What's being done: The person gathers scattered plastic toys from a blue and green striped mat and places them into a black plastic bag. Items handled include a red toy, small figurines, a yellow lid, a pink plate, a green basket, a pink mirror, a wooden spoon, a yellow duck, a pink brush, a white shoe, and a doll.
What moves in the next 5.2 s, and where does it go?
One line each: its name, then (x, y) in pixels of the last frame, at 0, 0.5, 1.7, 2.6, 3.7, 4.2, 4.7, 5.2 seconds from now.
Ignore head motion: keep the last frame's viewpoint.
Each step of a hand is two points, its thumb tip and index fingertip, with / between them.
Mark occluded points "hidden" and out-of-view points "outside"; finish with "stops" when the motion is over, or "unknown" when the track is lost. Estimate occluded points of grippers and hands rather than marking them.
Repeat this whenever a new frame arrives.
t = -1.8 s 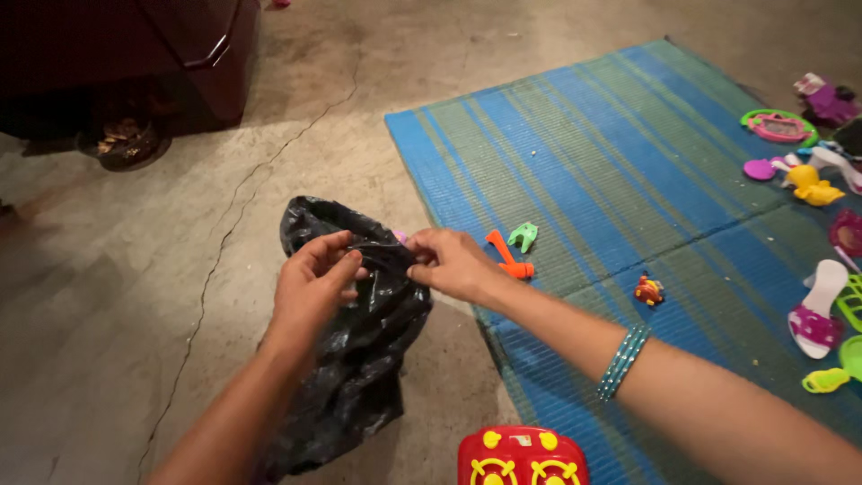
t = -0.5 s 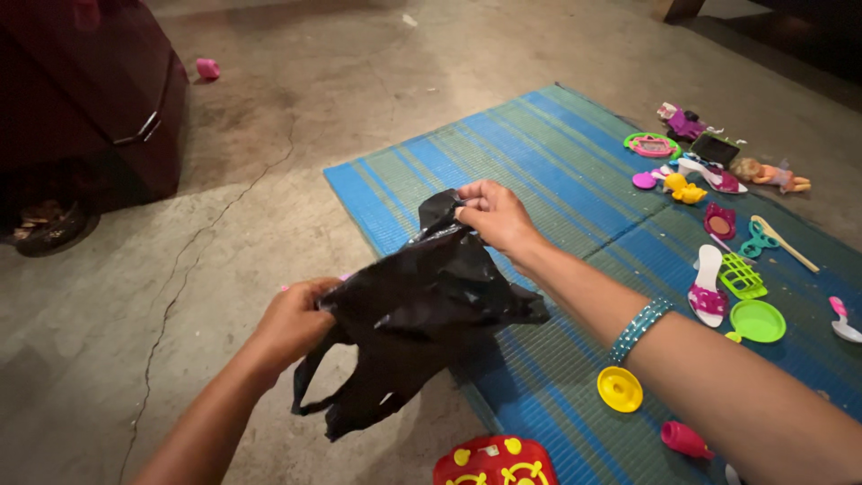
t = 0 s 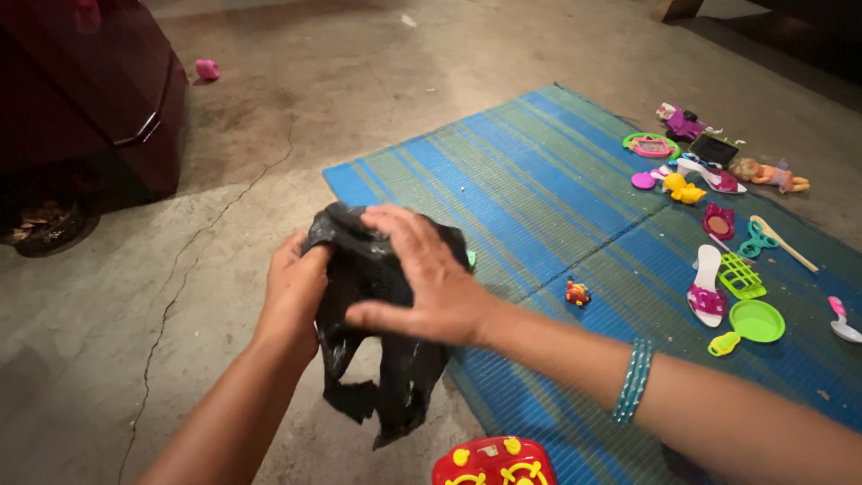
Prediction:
black plastic bag: (384, 310) (381, 291) (348, 297) (288, 288) (209, 357) (221, 330) (314, 384) (288, 378)
red toy stove with yellow burners: (493, 466) (493, 466) (493, 466) (493, 466) (419, 360) (414, 330) (420, 287) (403, 341)
left hand: (330, 245)/(340, 233) (312, 263)/(293, 220) (247, 252)/(256, 235) (366, 294)/(360, 288) (357, 276)/(358, 288) (354, 260)/(368, 271) (349, 241)/(358, 252) (315, 235)/(323, 242)
right hand: (363, 315)/(373, 221) (460, 243)/(445, 230) (475, 296)/(454, 264) outside/(456, 431) (415, 329)/(399, 320) (409, 292)/(403, 289) (434, 260)/(428, 258) (428, 303)/(408, 300)

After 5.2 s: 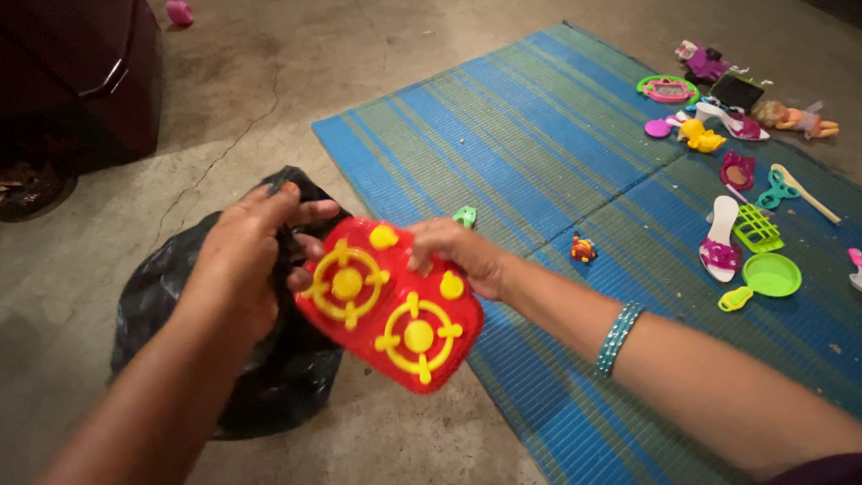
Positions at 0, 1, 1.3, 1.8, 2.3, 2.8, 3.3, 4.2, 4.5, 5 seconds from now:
black plastic bag: (269, 344) (380, 228) (358, 274) (328, 291) (346, 284) (351, 251) (350, 251) (325, 293) (332, 303) (321, 293)
red toy stove with yellow burners: (388, 304) (404, 241) (363, 285) (363, 285) hidden hidden hidden hidden hidden hidden
orange and pink plastic toys: (449, 223) (449, 223) (449, 223) (449, 223) (449, 223) (449, 223) (454, 244) (379, 228) (326, 284) (316, 328)
left hand: (290, 187)/(301, 196) (329, 180)/(340, 185) (277, 156)/(295, 157) (192, 138)/(190, 129) (283, 222)/(285, 209) (308, 220)/(306, 211) (321, 218)/(318, 205) (286, 224)/(291, 217) (287, 228)/(281, 211) (290, 234)/(298, 226)
right hand: (421, 262)/(401, 258) (410, 227)/(405, 198) (414, 299)/(410, 263) (407, 258)/(430, 260) (446, 263)/(416, 240) (466, 267)/(450, 230) (468, 286)/(456, 259) (390, 229)/(370, 253) (331, 286)/(321, 292) (350, 266)/(346, 253)

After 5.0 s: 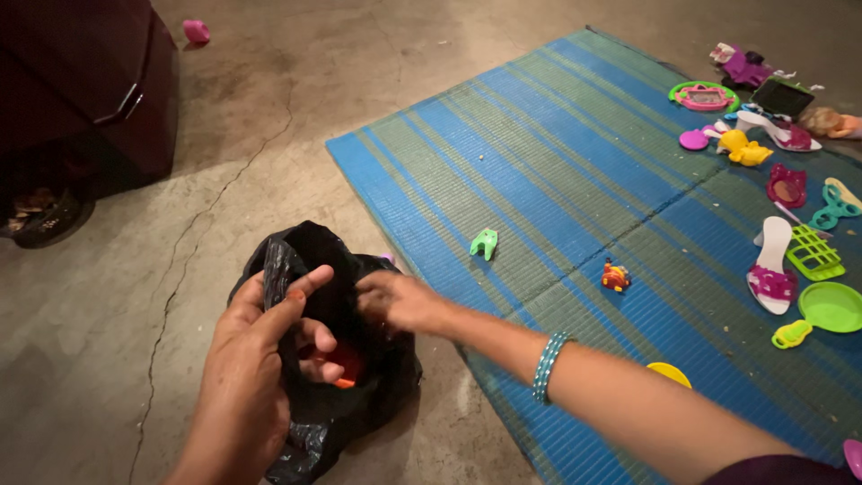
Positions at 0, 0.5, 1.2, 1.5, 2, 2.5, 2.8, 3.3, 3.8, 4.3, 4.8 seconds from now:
black plastic bag: (330, 350) (328, 334) (331, 329) (329, 346) (324, 346) (314, 351) (313, 352) (309, 356) (293, 376) (279, 373) (282, 373)
small light green toy: (483, 244) (483, 244) (462, 258) (358, 294) hidden hidden hidden hidden hidden hidden hidden
purple toy rattle: (388, 257) (388, 257) (388, 257) (388, 257) (388, 257) (388, 257) (372, 257) (397, 311) (300, 314) (315, 408) (315, 408)
left hand: (295, 290)/(306, 276) (308, 295)/(317, 281) (288, 299)/(296, 281) (283, 304)/(289, 283) (248, 335)/(256, 314) (244, 342)/(250, 320) (242, 347)/(248, 326) (237, 349)/(245, 329) (198, 411)/(211, 387) (135, 437)/(152, 401) (144, 421)/(162, 394)
right hand: (362, 304)/(359, 288) (468, 287)/(458, 243) (457, 271)/(454, 256) (368, 303)/(364, 279) (365, 292)/(374, 255) (377, 298)/(364, 271) (389, 307)/(368, 278) (412, 312)/(408, 307) (312, 320)/(292, 308) (330, 305)/(324, 284) (341, 288)/(313, 264)

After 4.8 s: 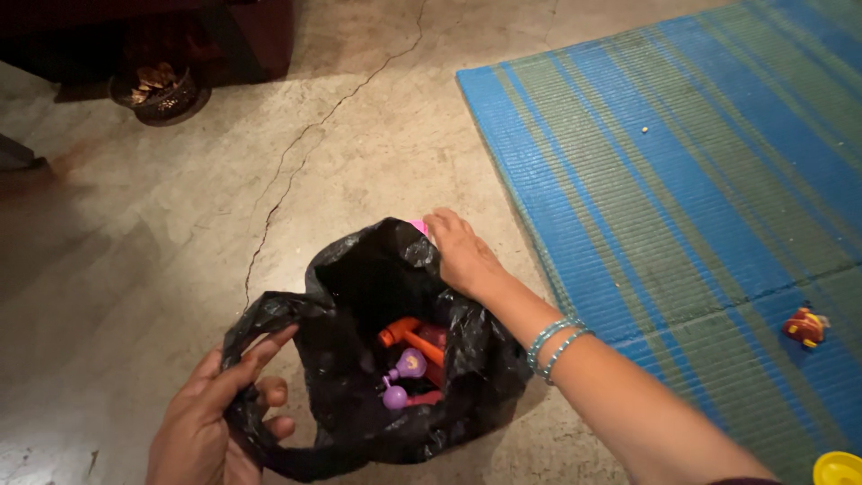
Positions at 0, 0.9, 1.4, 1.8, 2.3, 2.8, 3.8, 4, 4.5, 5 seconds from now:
black plastic bag: (384, 344) (393, 341) (393, 362) (386, 365) (392, 380) (399, 363) (575, 318) (606, 331) (723, 392) (710, 342)
red toy stove with yellow burners: hidden hidden hidden hidden hidden hidden (628, 410) (668, 416) hidden hidden
small bright pink toy: (420, 226) (466, 231) (489, 258) (526, 239) (435, 280) (375, 428) hidden hidden hidden hidden
left hand: (244, 359)/(263, 330) (263, 330)/(283, 300) (261, 354)/(284, 327) (254, 370)/(275, 339) (266, 384)/(293, 351) (281, 396)/(306, 359) (482, 327)/(501, 292) (566, 293)/(573, 265) (793, 342)/(743, 258) (748, 359)/(729, 308)
right hand: (450, 254)/(426, 219) (465, 252)/(469, 237) (501, 280)/(480, 264) (513, 246)/(522, 215) (439, 276)/(428, 245) (458, 321)/(485, 268) (686, 271)/(695, 203) (724, 309)/(738, 232) (802, 389)/(790, 351) outside/(814, 419)

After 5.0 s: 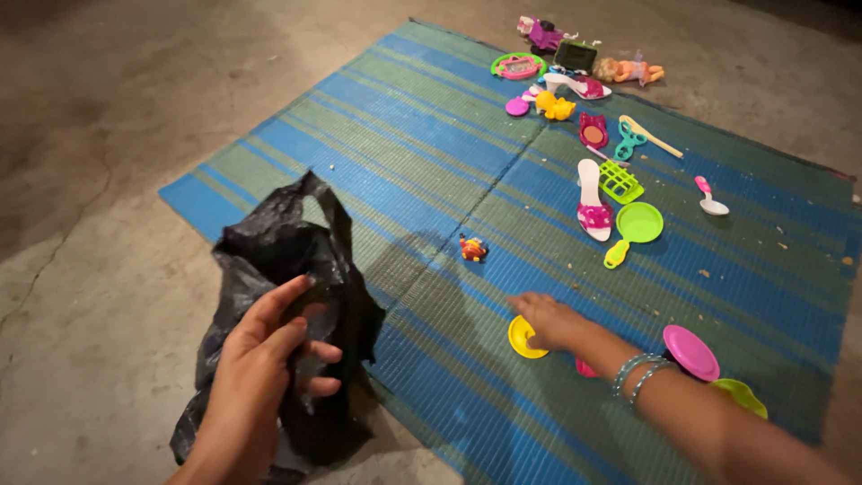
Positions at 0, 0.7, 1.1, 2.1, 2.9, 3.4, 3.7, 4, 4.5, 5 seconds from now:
black plastic bag: (290, 317) (291, 328) (279, 326) (316, 333) (310, 320) (303, 316) (305, 326) (328, 324) (339, 322) (339, 326)
yellow round lid: (527, 337) (407, 294) (317, 341) hidden hidden hidden hidden hidden hidden hidden
dark pink toy cup: (586, 366) hidden hidden hidden (576, 364) (393, 267) hidden hidden hidden hidden
pink plate: (691, 352) (691, 352) (691, 352) (691, 352) (691, 352) (691, 352) (691, 352) (691, 352) (691, 352) (677, 338)
left hand: (301, 315)/(305, 285) (296, 312)/(285, 270) (263, 329)/(251, 278) (289, 326)/(271, 278) (315, 326)/(297, 280) (317, 321)/(292, 280) (320, 322)/(294, 281) (342, 325)/(317, 277) (396, 312)/(376, 269) (382, 318)/(363, 279)
right hand: (533, 343)/(512, 301) (408, 290)/(405, 283) (306, 332)/(299, 326) (439, 296)/(453, 255) (582, 368)/(567, 340) (386, 264)/(393, 246) (368, 297)/(370, 264) (489, 301)/(486, 278) (640, 390)/(637, 324) (625, 373)/(613, 329)

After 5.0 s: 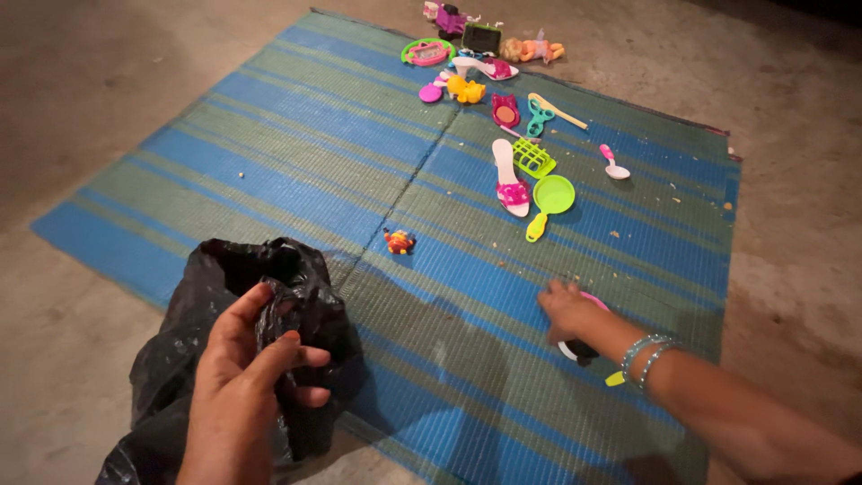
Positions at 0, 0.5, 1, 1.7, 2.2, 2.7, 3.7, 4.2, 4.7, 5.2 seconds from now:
black plastic bag: (242, 350) (228, 351) (226, 363) (169, 375) (175, 395) (173, 386) (204, 375) (168, 386) (165, 404) (163, 414)
black and white toy pot: (575, 349) (570, 339) (480, 327) (319, 291) (245, 372) hidden hidden hidden hidden hidden
pink plate: (593, 303) hidden hidden (471, 314) stops
small red and yellow figurine: (399, 241) (399, 241) (399, 241) (399, 241) (399, 241) (399, 241) (399, 241) (370, 266) (384, 269) (397, 306)
left hand: (288, 334)/(267, 295) (283, 342)/(259, 299) (259, 346)/(231, 307) (181, 381)/(128, 343) (179, 381)/(121, 342) (192, 383)/(81, 332) (221, 359)/(197, 324) (207, 417)/(201, 369) (240, 432)/(186, 369) (186, 467)/(198, 422)
right hand: (554, 342)/(540, 302) (594, 369)/(565, 310) (492, 355)/(487, 306) (310, 316)/(323, 275) (286, 373)/(279, 305) (404, 293)/(405, 267) (403, 279)/(388, 242) (393, 297)/(374, 256) (406, 297)/(385, 276) (404, 305)/(399, 284)

